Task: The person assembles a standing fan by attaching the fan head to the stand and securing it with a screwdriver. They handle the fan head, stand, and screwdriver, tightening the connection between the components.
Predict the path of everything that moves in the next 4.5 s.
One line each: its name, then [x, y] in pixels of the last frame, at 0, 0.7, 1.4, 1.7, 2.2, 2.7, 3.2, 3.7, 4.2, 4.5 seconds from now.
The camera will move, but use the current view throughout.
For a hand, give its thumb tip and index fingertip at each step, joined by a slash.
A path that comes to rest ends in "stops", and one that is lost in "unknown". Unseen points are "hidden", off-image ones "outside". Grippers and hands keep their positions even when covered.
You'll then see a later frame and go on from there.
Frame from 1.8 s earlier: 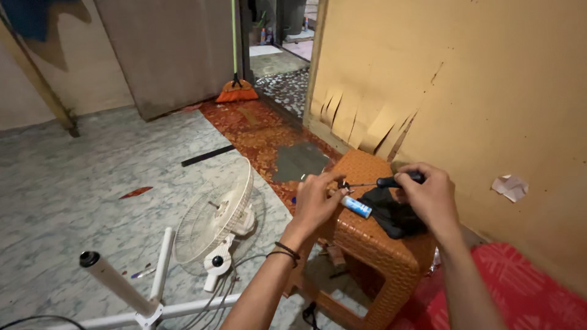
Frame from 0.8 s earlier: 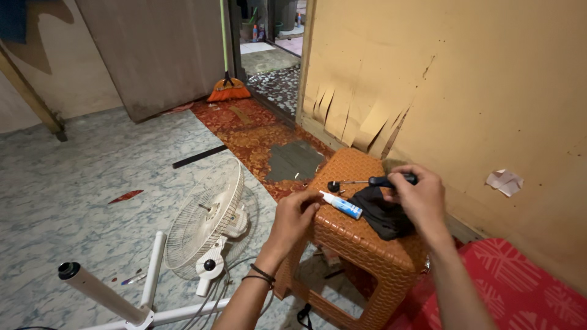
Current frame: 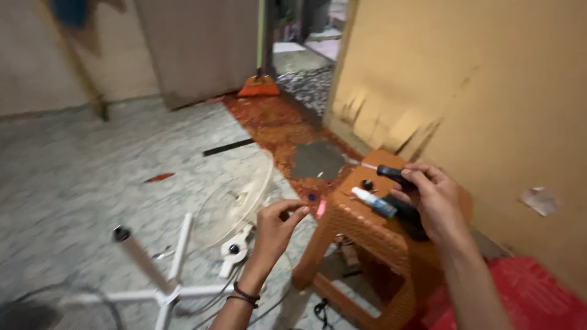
black-handled screwdriver: [385, 171] [221, 281] [185, 292] [179, 289] [184, 292] [177, 302] [181, 293] [182, 284] [179, 284] [177, 286]
white fan stand with cross base: [166, 291] [166, 291] [165, 291] [165, 289] [155, 288] stops
left hand: [305, 209]/[306, 204] [165, 321]/outside outside outside outside outside outside outside outside/[165, 318] outside/[168, 317]
right hand: [408, 171]/[405, 170] [225, 288]/[224, 282] [181, 292]/[192, 289] [170, 295]/[185, 290] [175, 295]/[188, 290] [169, 304]/[181, 299] [172, 299]/[185, 292] [173, 287]/[185, 283] stops

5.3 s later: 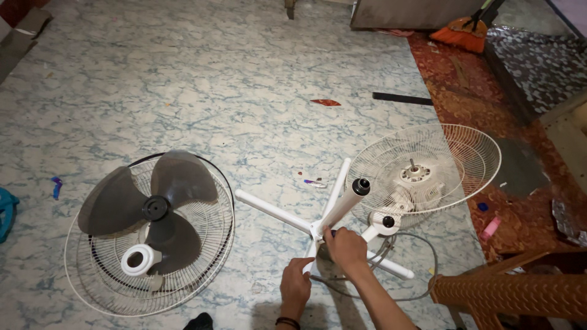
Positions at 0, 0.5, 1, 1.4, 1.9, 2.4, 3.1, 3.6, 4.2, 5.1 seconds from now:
left hand: [308, 270]/[311, 258] [306, 273]/[311, 259] [308, 273]/[314, 261] [306, 273]/[311, 261] [308, 253]/[307, 240] [312, 245]/[313, 234] stops
right hand: [324, 228]/[338, 241] [334, 237]/[340, 230] [330, 227]/[340, 230] [331, 236]/[332, 227] [326, 230]/[333, 229] [325, 232]/[332, 228] [329, 234]/[336, 231] [326, 234]/[332, 228] [330, 232]/[339, 234] [332, 233]/[338, 227]

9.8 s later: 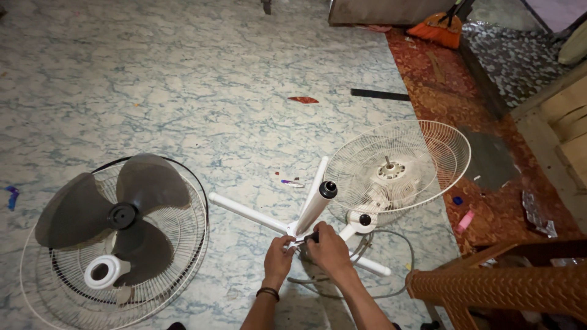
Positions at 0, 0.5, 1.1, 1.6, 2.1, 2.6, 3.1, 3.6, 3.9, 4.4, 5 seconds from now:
black-handled screwdriver: [311, 237] [309, 238] [311, 239] [312, 239] [313, 239] [313, 238] [312, 240] [316, 245] [322, 237] [339, 230] [430, 263]
left hand: [295, 249]/[293, 239] [296, 249]/[293, 240] [295, 248]/[293, 239] [295, 249]/[293, 239] [295, 249]/[294, 239] [295, 249]/[293, 240] [295, 248]/[294, 241] [296, 250]/[294, 243] [300, 252]/[297, 245] [301, 242]/[300, 234] [363, 257]/[364, 241]
right hand: [308, 238]/[317, 233] [309, 232]/[318, 234] [313, 232]/[321, 235] [312, 238]/[319, 231] [313, 241]/[319, 230] [310, 237]/[320, 232] [314, 245]/[312, 236] [314, 250]/[313, 241] [322, 247]/[319, 239] [353, 232]/[347, 223] [474, 258]/[465, 272]

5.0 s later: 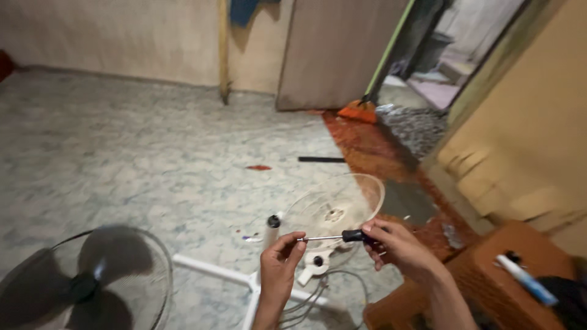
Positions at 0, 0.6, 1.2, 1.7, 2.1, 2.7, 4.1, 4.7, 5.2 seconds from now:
black-handled screwdriver: [343, 237] [559, 203] outside outside outside outside [343, 239] [336, 276] [304, 298]
white fan stand with cross base: [260, 278] [260, 278] [260, 278] [260, 278] [260, 278] [260, 278] [268, 283] [282, 300] [284, 298]
left hand: [303, 243]/[303, 235] [481, 215]/[480, 207] [526, 255]/[526, 249] [523, 248]/[525, 246] [517, 250]/[515, 247] [486, 226]/[479, 222] [293, 236]/[292, 222] [316, 257]/[310, 242] [289, 271]/[286, 247]
right hand: [364, 226]/[364, 239] outside outside outside outside outside [338, 235]/[344, 234] [329, 278]/[338, 277] [295, 301]/[304, 297]

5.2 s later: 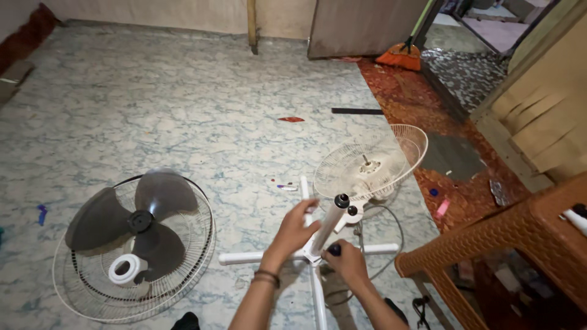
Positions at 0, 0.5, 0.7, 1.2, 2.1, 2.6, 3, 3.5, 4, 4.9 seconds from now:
black-handled screwdriver: [332, 250] [301, 236] [290, 231] [296, 231] [297, 234] [298, 235] [301, 234] [299, 234] [300, 236] [302, 232]
left hand: [319, 224]/[316, 201] [299, 246]/[301, 228] [294, 238]/[290, 223] [301, 235]/[296, 227] [300, 238]/[296, 229] [302, 239]/[299, 229] [307, 237]/[304, 230] [303, 236]/[300, 228] [307, 234]/[297, 231] [310, 233]/[303, 228]
right hand: [323, 253]/[332, 250] [313, 246]/[315, 241] [345, 223]/[344, 219] [323, 222]/[329, 208] stops

